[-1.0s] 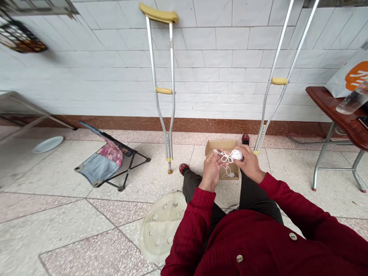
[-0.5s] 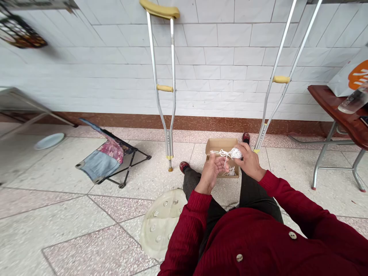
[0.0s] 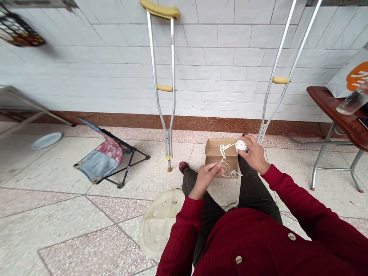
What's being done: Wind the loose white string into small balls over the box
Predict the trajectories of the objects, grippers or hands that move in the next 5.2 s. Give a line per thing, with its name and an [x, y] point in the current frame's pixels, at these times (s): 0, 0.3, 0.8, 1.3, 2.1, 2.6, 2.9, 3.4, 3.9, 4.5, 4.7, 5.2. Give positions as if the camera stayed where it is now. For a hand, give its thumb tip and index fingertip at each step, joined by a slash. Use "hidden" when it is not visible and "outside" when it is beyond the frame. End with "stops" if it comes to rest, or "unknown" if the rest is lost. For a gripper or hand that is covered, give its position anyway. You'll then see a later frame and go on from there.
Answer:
white string ball with loose strand: [241, 146] [239, 149] [241, 151] [243, 156] [243, 156] [238, 166] [235, 170] [233, 169] [233, 171] [236, 169] [236, 169] [246, 159]
left hand: [223, 167]/[223, 167] [227, 158]/[229, 155] [220, 157]/[221, 156] [208, 153]/[206, 150] [224, 165]/[224, 163] [210, 153]/[212, 157] [212, 152]/[215, 156] [226, 159]/[227, 163] [221, 160]/[221, 165] [223, 158]/[224, 156] [227, 162]/[229, 165] [209, 158]/[213, 162]
right hand: [241, 149]/[240, 139] [239, 152]/[237, 141] [241, 154]/[239, 145] [241, 159]/[240, 150] [243, 158]/[241, 150] [239, 170]/[234, 161] [237, 174]/[230, 161] [233, 172]/[227, 159] [234, 173]/[229, 164] [238, 168]/[232, 162] [239, 168]/[233, 162] [248, 157]/[241, 154]

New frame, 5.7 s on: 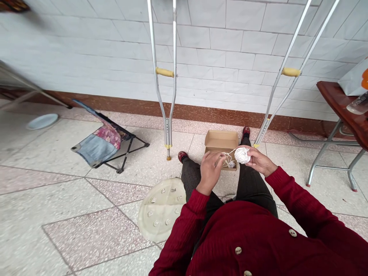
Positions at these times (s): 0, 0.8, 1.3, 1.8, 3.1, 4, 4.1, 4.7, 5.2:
white string ball with loose strand: [242, 155] [237, 149] [240, 172] [244, 146] [248, 138] [242, 149] stops
left hand: [223, 158]/[224, 156] [213, 156]/[216, 161] [219, 146]/[221, 153] [237, 157]/[238, 160] [236, 159]/[239, 158] [230, 137]/[232, 146] [228, 138]/[231, 145] [223, 145]/[222, 147] [221, 148]/[221, 149]
right hand: [245, 155]/[238, 149] [236, 149]/[234, 144] [240, 174]/[234, 169] [243, 147]/[241, 140] [247, 142]/[246, 133] [242, 153]/[238, 144] [242, 156]/[237, 147] [243, 155]/[241, 147] [243, 152]/[241, 145]

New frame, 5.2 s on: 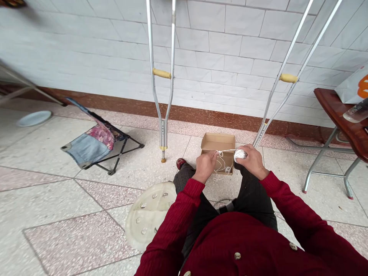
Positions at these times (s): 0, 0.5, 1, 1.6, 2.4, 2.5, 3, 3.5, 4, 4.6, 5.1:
white string ball with loose strand: [240, 156] [232, 173] [234, 175] [236, 163] [241, 160] [240, 161] [240, 161] [243, 163] [247, 158] [244, 149] [246, 150]
left hand: [217, 154]/[216, 154] [216, 154]/[216, 163] [223, 153]/[225, 159] [229, 159]/[230, 165] [222, 161]/[224, 159] [223, 158]/[226, 156] [235, 162]/[233, 168] [228, 157]/[230, 156] [215, 153]/[218, 157] [225, 157]/[233, 163] [239, 162]/[242, 152]
right hand: [239, 159]/[237, 150] [233, 177]/[227, 168] [235, 177]/[228, 168] [238, 163]/[231, 156] [241, 162]/[237, 154] [239, 163]/[236, 155] [241, 166]/[236, 151] [243, 165]/[240, 157] [246, 161]/[245, 153] [244, 151]/[243, 141] [246, 153]/[245, 142]

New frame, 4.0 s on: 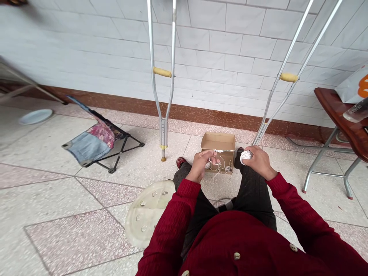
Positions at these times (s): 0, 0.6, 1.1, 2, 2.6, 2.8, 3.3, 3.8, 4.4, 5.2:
white string ball with loose strand: [246, 157] [243, 147] [245, 148] [249, 141] [240, 148] [241, 148] [239, 152] [242, 162] [239, 156] [236, 174]
left hand: [214, 152]/[217, 156] [224, 156]/[232, 162] [238, 160]/[241, 151] [229, 156]/[234, 158] [229, 154]/[231, 158] [218, 147]/[224, 153] [229, 150]/[231, 149] [221, 147]/[218, 141] [231, 156]/[232, 158] [223, 147]/[222, 145]
right hand: [245, 160]/[244, 152] [243, 150]/[242, 139] [245, 152]/[244, 141] [247, 144]/[249, 135] [239, 150]/[240, 142] [240, 151]/[241, 143] [239, 157]/[238, 146] [241, 164]/[240, 154] [238, 160]/[238, 149] [236, 179]/[230, 168]

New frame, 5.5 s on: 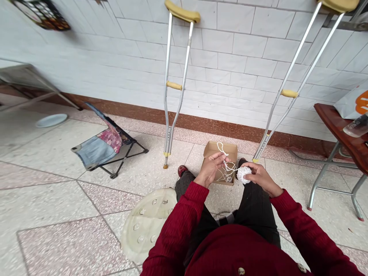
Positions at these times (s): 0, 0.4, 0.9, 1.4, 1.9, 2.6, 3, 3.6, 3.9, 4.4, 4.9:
white string ball with loose strand: [244, 175] [247, 170] [254, 159] [256, 155] [254, 167] [263, 155] [259, 172] [259, 167] [267, 152] [278, 133] [263, 137]
left hand: [226, 156]/[227, 157] [229, 157]/[232, 158] [231, 163]/[235, 162] [218, 171]/[226, 174] [194, 149]/[199, 143] [208, 162]/[205, 167] [197, 144]/[199, 145] [201, 140]/[204, 134] [213, 164]/[219, 163] [208, 184]/[215, 185] [233, 146]/[239, 140]
right hand: [244, 178]/[241, 169] [248, 168]/[245, 165] [256, 158]/[255, 159] [259, 152]/[258, 154] [256, 167]/[251, 161] [266, 152]/[264, 153] [263, 171]/[256, 165] [262, 163]/[260, 165] [269, 149]/[269, 150] [282, 130]/[280, 130] [264, 137]/[260, 133]

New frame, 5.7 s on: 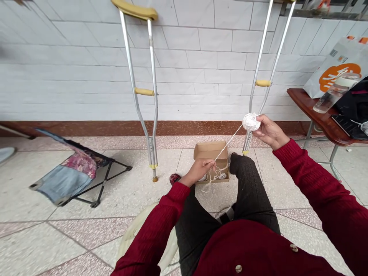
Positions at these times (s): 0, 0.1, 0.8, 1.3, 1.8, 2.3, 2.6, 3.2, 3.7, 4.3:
white string ball with loose strand: [251, 122] [247, 126] [243, 125] [243, 129] [245, 124] [235, 133] [232, 135] [237, 135] [235, 140] [238, 134]
left hand: [215, 162]/[215, 170] [214, 164]/[214, 169] [225, 157]/[228, 164] [218, 161]/[218, 173] [216, 163]/[219, 174] [221, 166]/[220, 158] [228, 152]/[227, 144] [228, 161]/[229, 160] [221, 163]/[222, 163] [216, 167]/[217, 171]
right hand: [255, 119]/[251, 120] [251, 123]/[248, 124] [246, 121]/[244, 123] [245, 127]/[243, 126] [245, 126]/[243, 122] [238, 132]/[232, 126] [235, 136]/[228, 128] [240, 135]/[234, 127] [238, 141]/[233, 136] [240, 139]/[236, 127]

